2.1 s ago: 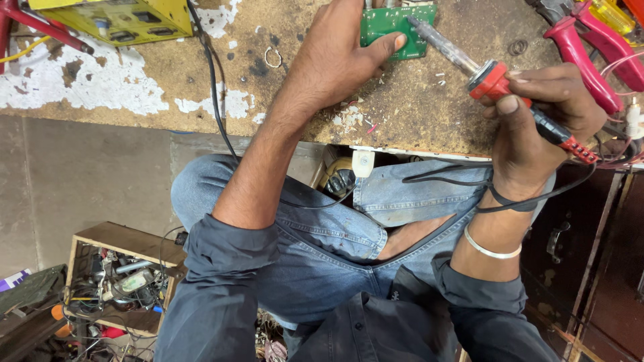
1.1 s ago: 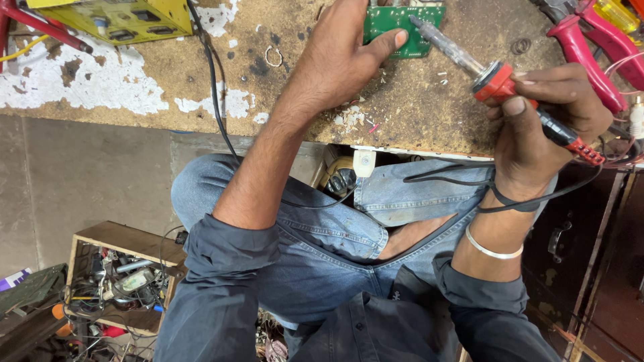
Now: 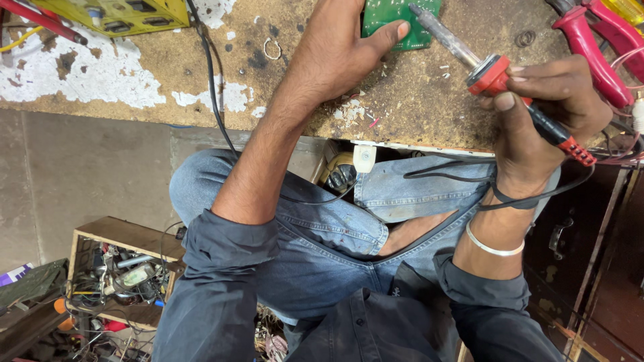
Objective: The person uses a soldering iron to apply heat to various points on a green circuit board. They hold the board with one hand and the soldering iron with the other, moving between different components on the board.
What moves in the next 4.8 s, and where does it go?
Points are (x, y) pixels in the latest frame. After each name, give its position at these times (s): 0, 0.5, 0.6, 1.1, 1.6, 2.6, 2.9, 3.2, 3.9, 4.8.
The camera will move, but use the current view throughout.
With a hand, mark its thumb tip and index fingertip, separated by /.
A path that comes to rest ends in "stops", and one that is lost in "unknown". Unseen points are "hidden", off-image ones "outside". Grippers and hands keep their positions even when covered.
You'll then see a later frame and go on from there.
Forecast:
green circuit board: (399, 22) (399, 23) (399, 23) (400, 23) (401, 22) (402, 31) (401, 33) (401, 32) hidden (417, 18)
red and black soldering iron: (499, 81) (499, 82) (499, 82) (505, 81) (504, 79) (502, 81) (501, 83) (505, 84) (553, 67) (559, 67)
left hand: (401, 31)/outside (403, 33)/(388, 7) (403, 34)/(388, 7) (404, 32)/(389, 20) (404, 31)/(391, 11) (396, 33)/(379, 27) (392, 31)/(378, 35) (390, 39)/(376, 35) unknown
right hand: (504, 99)/(516, 83) (505, 100)/(518, 83) (506, 100)/(519, 83) (516, 100)/(526, 84) (514, 98)/(524, 83) (510, 101)/(523, 87) (514, 102)/(525, 87) (513, 102)/(526, 88) (572, 87)/(573, 80) (578, 85)/(578, 79)

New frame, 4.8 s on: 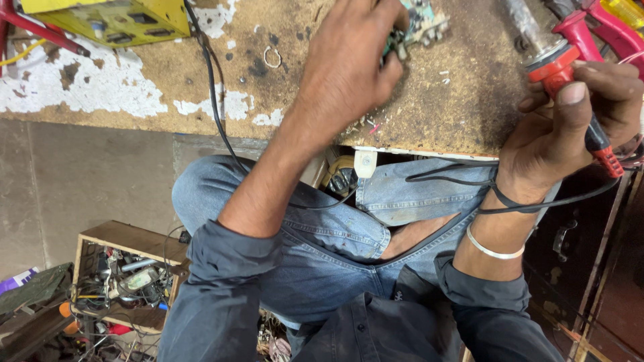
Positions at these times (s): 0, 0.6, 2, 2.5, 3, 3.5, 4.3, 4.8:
green circuit board: (415, 24) (406, 31) (408, 34) (407, 39) (408, 44) (406, 43) (408, 40) (409, 36)
red and black soldering iron: (555, 72) (501, 85) stops
left hand: (389, 49)/(395, 27) (390, 12)/(379, 13) (394, 13)/(382, 16) (397, 24)/(387, 17) (396, 44)/(384, 29) (395, 45)/(381, 34) (394, 44)/(383, 34) (397, 45)/(387, 9)
right hand: (575, 91)/(576, 85) (514, 101)/(524, 86) (514, 106)/(523, 91) (516, 98)/(523, 87) (515, 102)/(526, 90) stops

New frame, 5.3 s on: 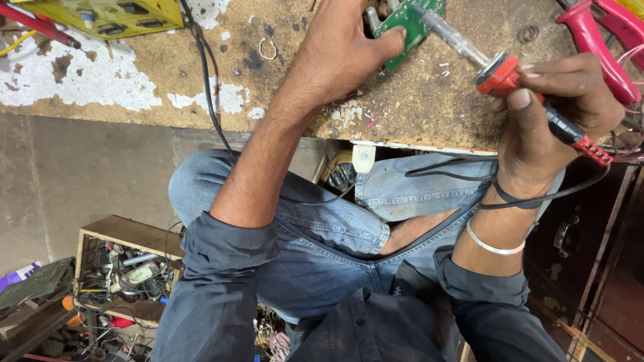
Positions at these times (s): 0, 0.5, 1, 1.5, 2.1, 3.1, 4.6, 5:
left hand: (398, 36)/(388, 2) (398, 32)/outside (392, 19)/outside (383, 21)/(383, 5) (388, 24)/outside (387, 26)/(380, 6) (384, 27)/(378, 7) (391, 25)/outside
right hand: (522, 96)/(529, 81) (521, 95)/(531, 79) (518, 97)/(526, 81) (517, 96)/(527, 79) (507, 98)/(522, 80) (506, 98)/(521, 80) (498, 102)/(515, 84) (505, 96)/(520, 86)

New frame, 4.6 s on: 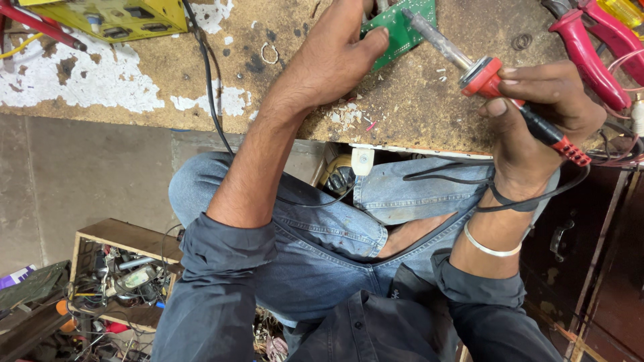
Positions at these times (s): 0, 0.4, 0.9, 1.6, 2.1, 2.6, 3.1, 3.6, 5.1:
green circuit board: (399, 29) (404, 27) outside outside outside outside outside outside outside
red and black soldering iron: (492, 83) (496, 86) (504, 75) (505, 76) (511, 75) stops
left hand: (384, 33)/(377, 14) (390, 32)/outside (382, 21)/outside outside outside (380, 14)/outside (363, 9)/outside (363, 7)/outside outside
right hand: (494, 106)/(510, 89) (500, 100)/(515, 91) (500, 93)/(519, 84) (503, 91)/(519, 82) (513, 89)/(527, 81) (515, 91)/(528, 80) (516, 91)/(528, 80) (518, 90)/(529, 82) (516, 88)/(532, 76)

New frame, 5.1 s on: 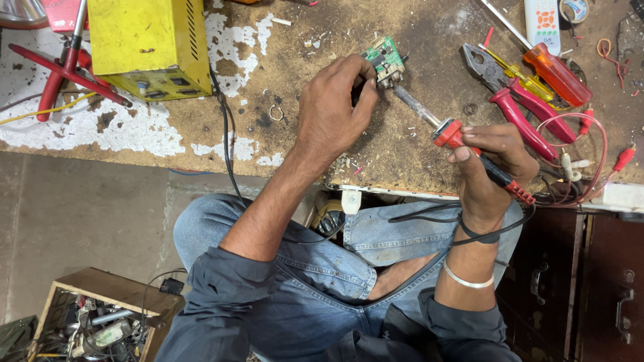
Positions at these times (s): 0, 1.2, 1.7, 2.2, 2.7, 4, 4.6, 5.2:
green circuit board: (381, 61) (386, 80) (385, 91) (388, 100) (377, 95) (367, 99) (377, 106) (378, 107)
red and black soldering iron: (456, 138) (470, 130) (469, 127) (471, 127) (471, 128) (447, 146) (440, 144) (438, 144)
left hand: (368, 83)/(367, 82) (373, 90)/(365, 89) (370, 99)/(369, 90) (370, 103)/(371, 100) (367, 102)/(361, 95) (345, 110)/(358, 57) (363, 118)/(364, 81) (365, 117)/(367, 84)
right hand: (459, 147)/(469, 139) (476, 141)/(485, 131) (477, 138)/(485, 129) (478, 139)/(486, 129) (478, 140)/(487, 131) (455, 157)/(462, 145) (446, 154)/(455, 145) (442, 152)/(452, 146)

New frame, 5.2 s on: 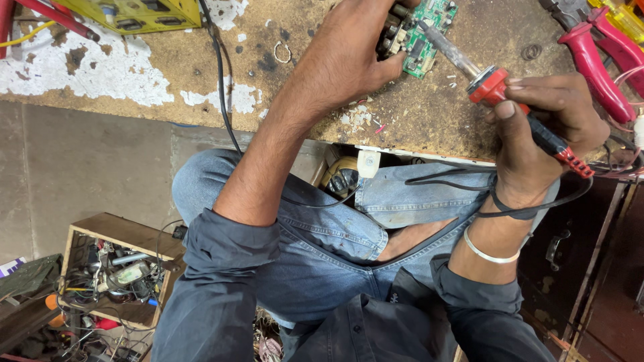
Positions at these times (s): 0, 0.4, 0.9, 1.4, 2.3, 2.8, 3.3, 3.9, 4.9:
left hand: (402, 50)/(410, 1) (400, 51)/(409, 1) (401, 54)/outside (395, 54)/(406, 1) (399, 52)/(411, 1) (399, 55)/outside (400, 54)/(399, 4) (408, 57)/(408, 5) (422, 68)/(415, 5)

